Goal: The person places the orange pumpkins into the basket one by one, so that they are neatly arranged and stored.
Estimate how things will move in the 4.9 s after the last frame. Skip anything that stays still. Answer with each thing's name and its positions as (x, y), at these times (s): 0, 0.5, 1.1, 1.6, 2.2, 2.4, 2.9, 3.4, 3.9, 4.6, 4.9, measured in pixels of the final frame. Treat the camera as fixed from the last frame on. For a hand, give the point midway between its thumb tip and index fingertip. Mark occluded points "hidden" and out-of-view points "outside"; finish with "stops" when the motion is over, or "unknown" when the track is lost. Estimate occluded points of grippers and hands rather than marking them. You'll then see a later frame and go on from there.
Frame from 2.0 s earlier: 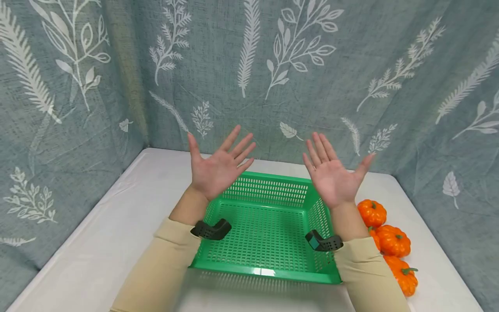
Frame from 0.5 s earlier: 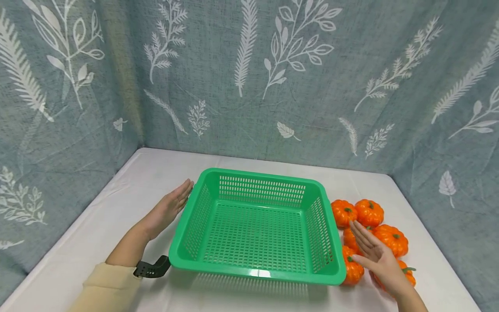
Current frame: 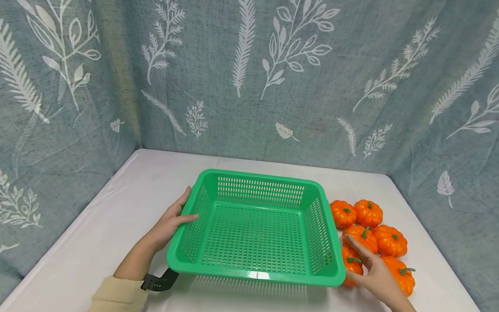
small orange pumpkin: (352, 265) (351, 265) (354, 258) (362, 226) (323, 199) (309, 195) (280, 190) (249, 191) (228, 195) (223, 203) (222, 205)
right hand: (330, 247) (327, 255) (335, 249) (347, 218) (310, 192) (296, 189) (268, 186) (237, 186) (216, 191) (210, 199) (210, 202)

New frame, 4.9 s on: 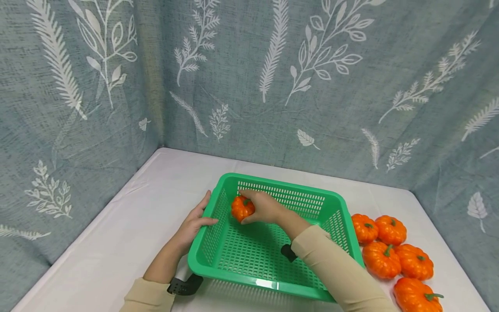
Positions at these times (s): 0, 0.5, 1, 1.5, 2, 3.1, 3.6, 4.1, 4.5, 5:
right hand: (230, 204) (226, 207) (226, 207) (227, 208) (227, 208) (269, 181) (309, 174) (338, 184) (354, 197) (371, 212)

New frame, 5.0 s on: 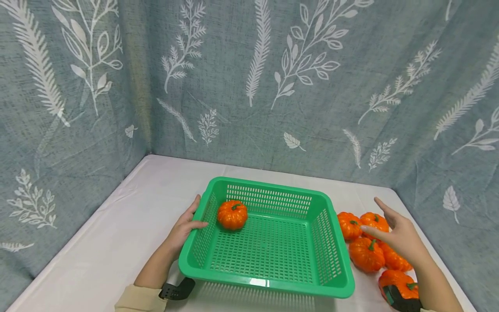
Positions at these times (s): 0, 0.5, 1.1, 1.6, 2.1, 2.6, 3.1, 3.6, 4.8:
small orange pumpkin: (398, 289) (398, 289) (398, 289) (398, 289) (398, 289) (403, 291) (403, 291) (405, 289) (400, 237)
right hand: (355, 207) (374, 239) (375, 264) (379, 266) (392, 273) (388, 282) (386, 285) (393, 282) (383, 228)

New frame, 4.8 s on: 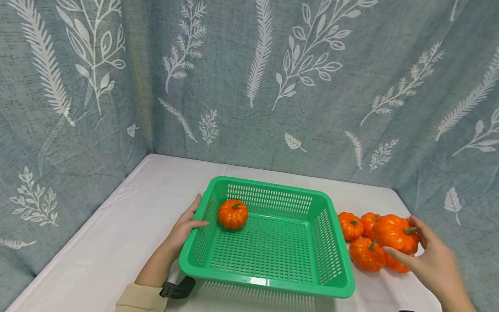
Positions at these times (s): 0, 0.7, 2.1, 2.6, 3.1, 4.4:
small orange pumpkin: (396, 237) (364, 212) (298, 197) (278, 203) (267, 210) hidden
right hand: (383, 229) (352, 206) (286, 193) (267, 199) (256, 206) unknown

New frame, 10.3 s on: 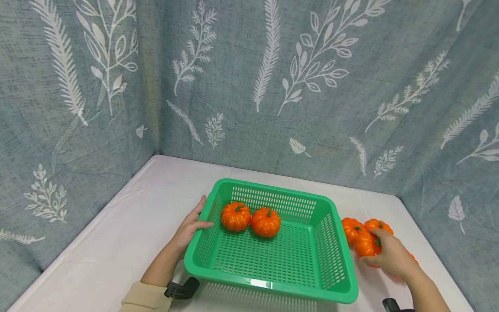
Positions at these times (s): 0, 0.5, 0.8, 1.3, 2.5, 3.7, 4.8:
small orange pumpkin: (368, 245) (362, 219) (348, 213) (321, 209) (298, 221) (297, 228) (297, 230)
right hand: (351, 242) (345, 216) (331, 210) (306, 205) (283, 218) (281, 224) (280, 218)

